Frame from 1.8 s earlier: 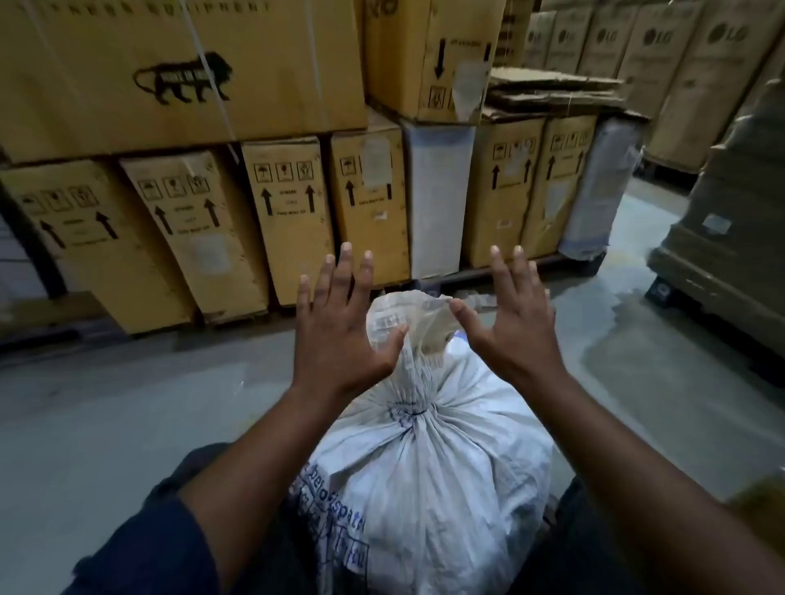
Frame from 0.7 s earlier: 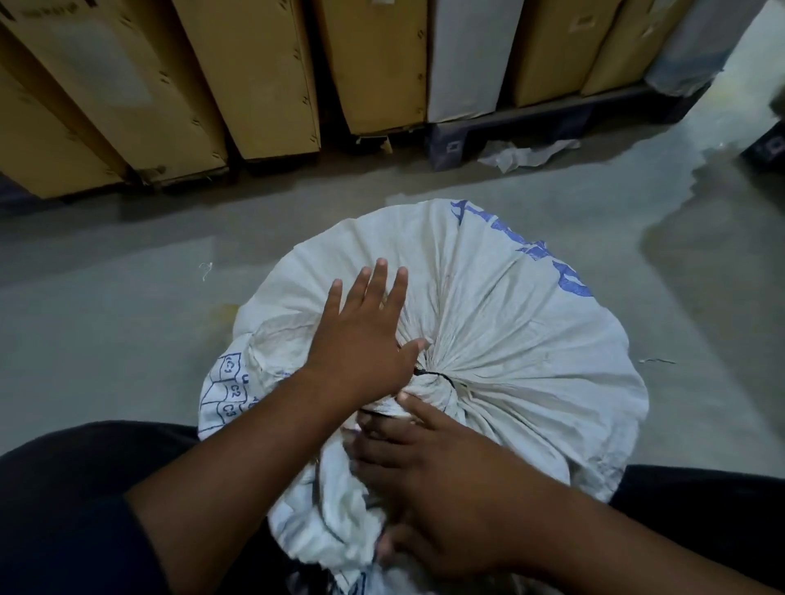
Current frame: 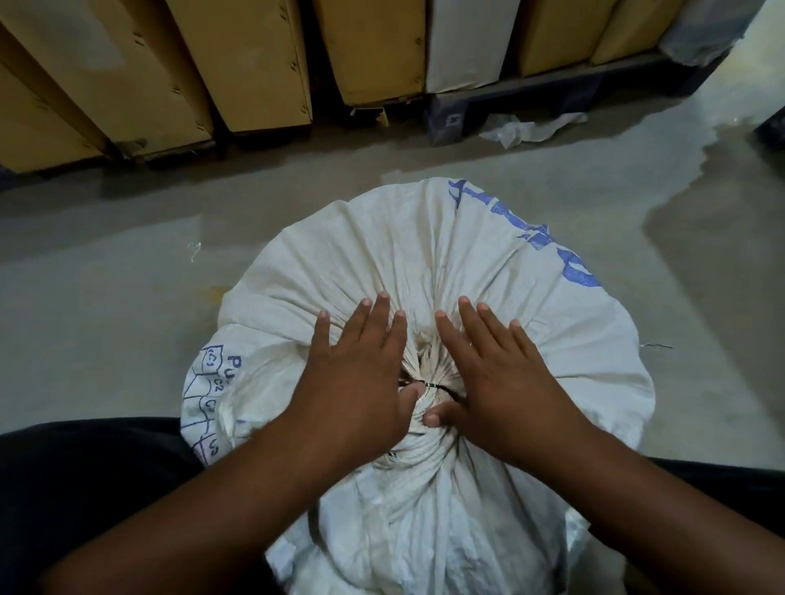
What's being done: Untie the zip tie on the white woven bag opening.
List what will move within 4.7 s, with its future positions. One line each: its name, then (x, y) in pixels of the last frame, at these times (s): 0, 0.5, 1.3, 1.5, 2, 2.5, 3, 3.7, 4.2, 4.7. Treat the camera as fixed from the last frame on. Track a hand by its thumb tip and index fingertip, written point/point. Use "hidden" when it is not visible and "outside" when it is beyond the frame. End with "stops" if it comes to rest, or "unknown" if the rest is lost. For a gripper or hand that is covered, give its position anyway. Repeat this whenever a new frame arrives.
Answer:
black zip tie: (435, 388) (420, 371) (428, 370) (430, 371) (432, 372) (433, 370) (432, 370) (426, 367) stops
left hand: (424, 377)/(405, 304) (416, 376)/(420, 354) (418, 378)/(427, 369) (422, 379)/(431, 370) (426, 376)/(433, 373) (426, 372)/(435, 368) (428, 369)/(433, 369) (417, 362)/(424, 360) stops
right hand: (415, 408)/(440, 303) (443, 373)/(436, 352) (438, 381)/(419, 368) (444, 381)/(429, 369) (437, 382)/(426, 369) (439, 374)/(424, 365) (434, 376)/(429, 366) (430, 371)/(424, 365) (435, 372)/(433, 363) (429, 369)/(424, 364)

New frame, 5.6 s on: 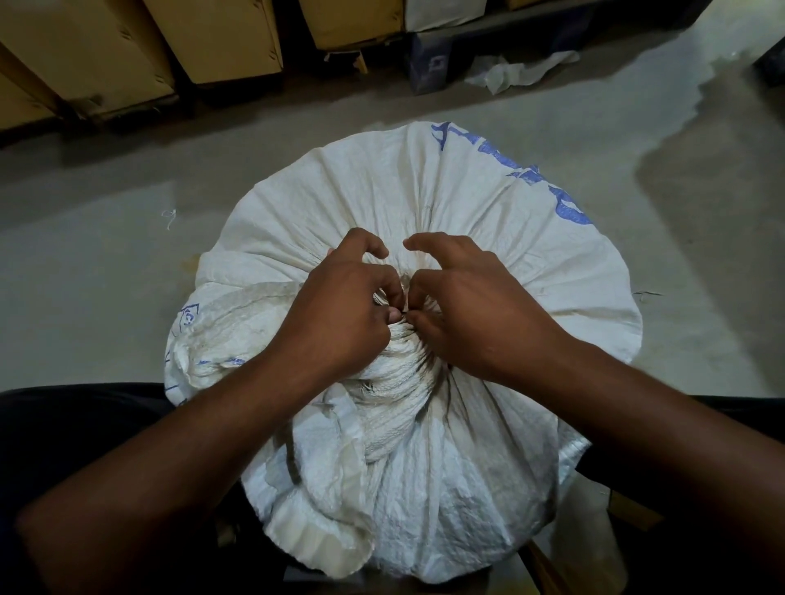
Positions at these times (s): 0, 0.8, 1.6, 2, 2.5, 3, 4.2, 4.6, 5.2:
black zip tie: (405, 312) (405, 308) (406, 308) (405, 306) (405, 307) (405, 308) (447, 317) (459, 312) (408, 292)
left hand: (398, 313)/(403, 311) (395, 312)/(402, 308) (395, 308)/(409, 306) (392, 310)/(405, 305) (392, 309)/(405, 305) (393, 308)/(403, 304) (391, 309)/(401, 304) (388, 309)/(398, 305) (391, 282)/(405, 278)
right hand: (412, 317)/(412, 313) (410, 314)/(412, 313) (409, 313)/(406, 310) (409, 312)/(407, 302) (414, 312)/(411, 304) (415, 313)/(410, 311) (439, 293)/(438, 298) (464, 299)/(461, 298) (412, 301)/(409, 290)

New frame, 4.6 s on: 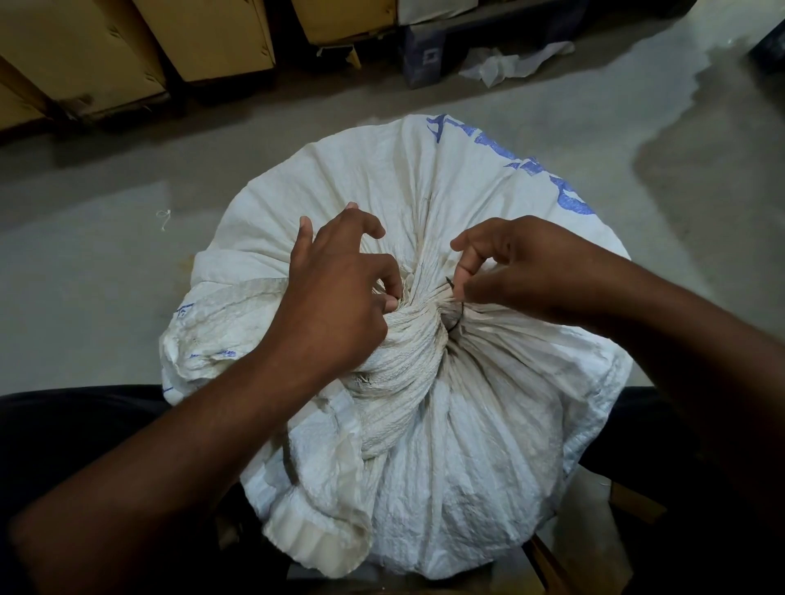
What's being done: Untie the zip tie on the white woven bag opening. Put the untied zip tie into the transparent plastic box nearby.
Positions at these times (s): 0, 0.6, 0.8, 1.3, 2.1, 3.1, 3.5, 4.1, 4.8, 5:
black zip tie: (457, 307) (406, 288) (402, 277) (410, 258) (458, 203) (440, 222) (554, 196) hidden hidden hidden
left hand: (386, 305)/(396, 301) (388, 278)/(402, 273) (392, 264)/(404, 259) (397, 255)/(410, 233) (409, 265)/(400, 263) (386, 218)/(378, 219) (465, 178)/(445, 189) unknown
right hand: (463, 294)/(459, 293) (410, 297)/(406, 285) (397, 293)/(399, 282) (399, 279)/(403, 276) (461, 197)/(473, 191) (457, 234)/(462, 220) (556, 204)/(565, 184) unknown

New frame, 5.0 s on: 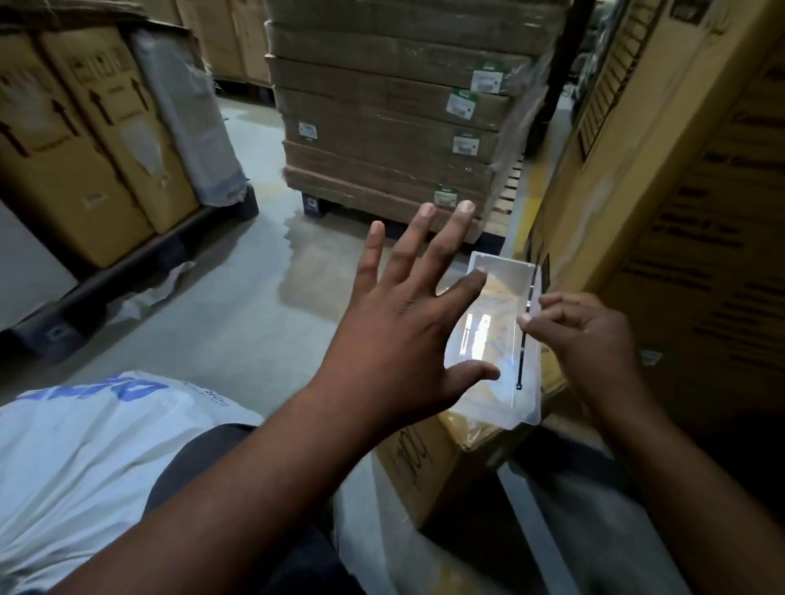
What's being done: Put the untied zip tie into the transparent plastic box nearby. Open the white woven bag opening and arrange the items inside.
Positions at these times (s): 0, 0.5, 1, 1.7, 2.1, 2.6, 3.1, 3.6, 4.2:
white woven bag: (98, 472) (98, 472) (98, 472) (98, 472) (98, 472) (98, 472) outside outside outside
black zip tie: (526, 328) (485, 340) (485, 340) hidden hidden hidden hidden hidden hidden
left hand: (494, 367)/(476, 276) (480, 377)/(459, 257) (345, 364)/(307, 241) outside outside outside outside outside outside
right hand: (521, 319)/(526, 331) (494, 317)/(545, 262) (423, 306)/(460, 229) outside outside outside outside (3, 488)/(11, 465) outside

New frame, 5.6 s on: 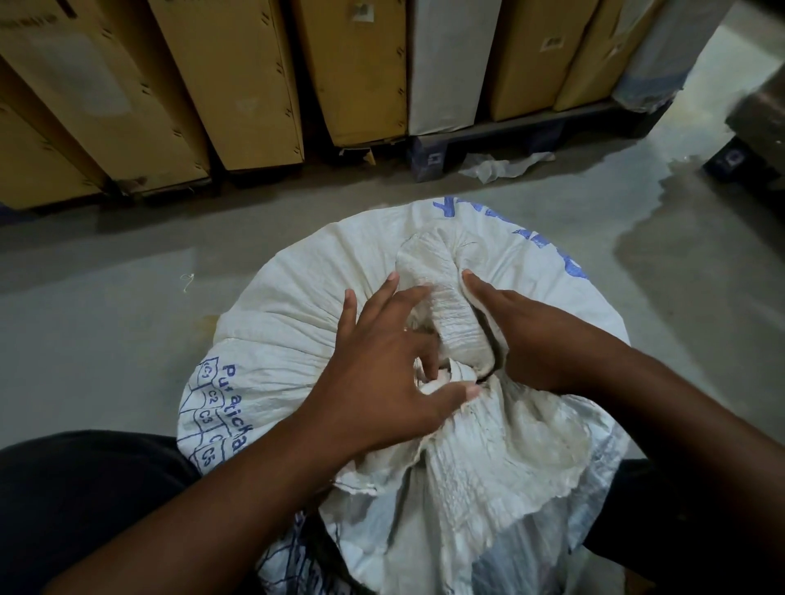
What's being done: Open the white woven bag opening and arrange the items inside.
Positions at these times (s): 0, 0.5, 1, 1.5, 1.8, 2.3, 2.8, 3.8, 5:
white woven bag: (411, 393) (413, 394) (418, 394) (409, 400) (413, 399) (413, 400) (412, 409) (419, 443) (461, 517)
left hand: (474, 389)/(436, 381) (382, 329)/(379, 331) (306, 300)/(296, 279) (459, 356)/(466, 352) (425, 366)/(426, 305) (411, 341)/(409, 298) (393, 424)/(395, 304) (416, 431)/(387, 410) outside/(268, 459)
right hand: (501, 355)/(466, 265) (511, 360)/(474, 272) (507, 363)/(471, 282) (484, 313)/(472, 269) (455, 345)/(433, 317) (467, 424)/(432, 340) (448, 429)/(464, 378) (476, 438)/(467, 419) outside

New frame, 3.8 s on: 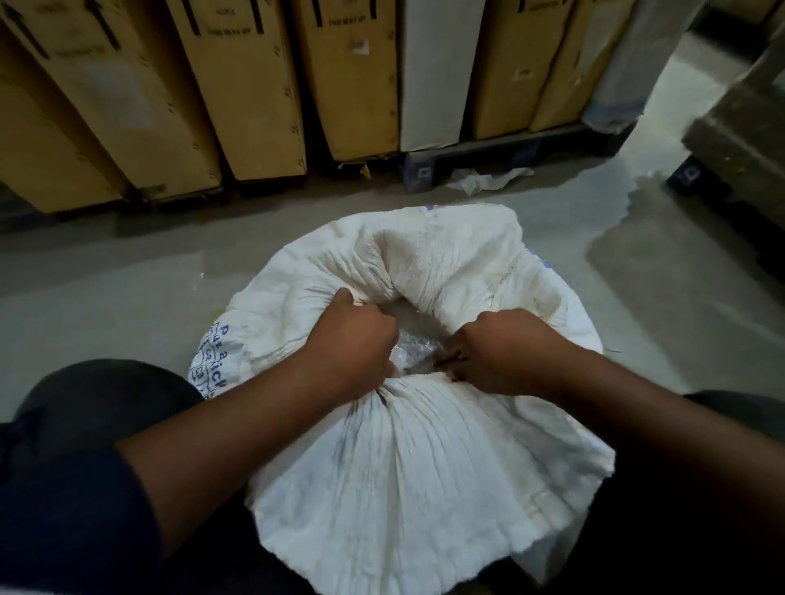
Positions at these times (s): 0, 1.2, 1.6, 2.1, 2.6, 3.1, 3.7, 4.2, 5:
white woven bag: (405, 393) (438, 445) (427, 419) (415, 337) (407, 299) (409, 317) (406, 321) (405, 330) (412, 348)
left hand: (400, 367)/(377, 351) (252, 524)/(287, 359) (387, 361)/(386, 307) (341, 279)/(291, 178) (326, 214)/(262, 144) (338, 250)/(308, 192) (354, 248)/(319, 208) (356, 253)/(319, 210) (338, 400)/(328, 331)
right hand: (447, 368)/(441, 358) (559, 586)/(573, 508) (436, 384)/(431, 316) (488, 274)/(510, 187) (470, 212)/(498, 164) (465, 256)/(472, 217) (447, 256)/(473, 201) (445, 260)/(465, 214) (479, 442)/(459, 337)

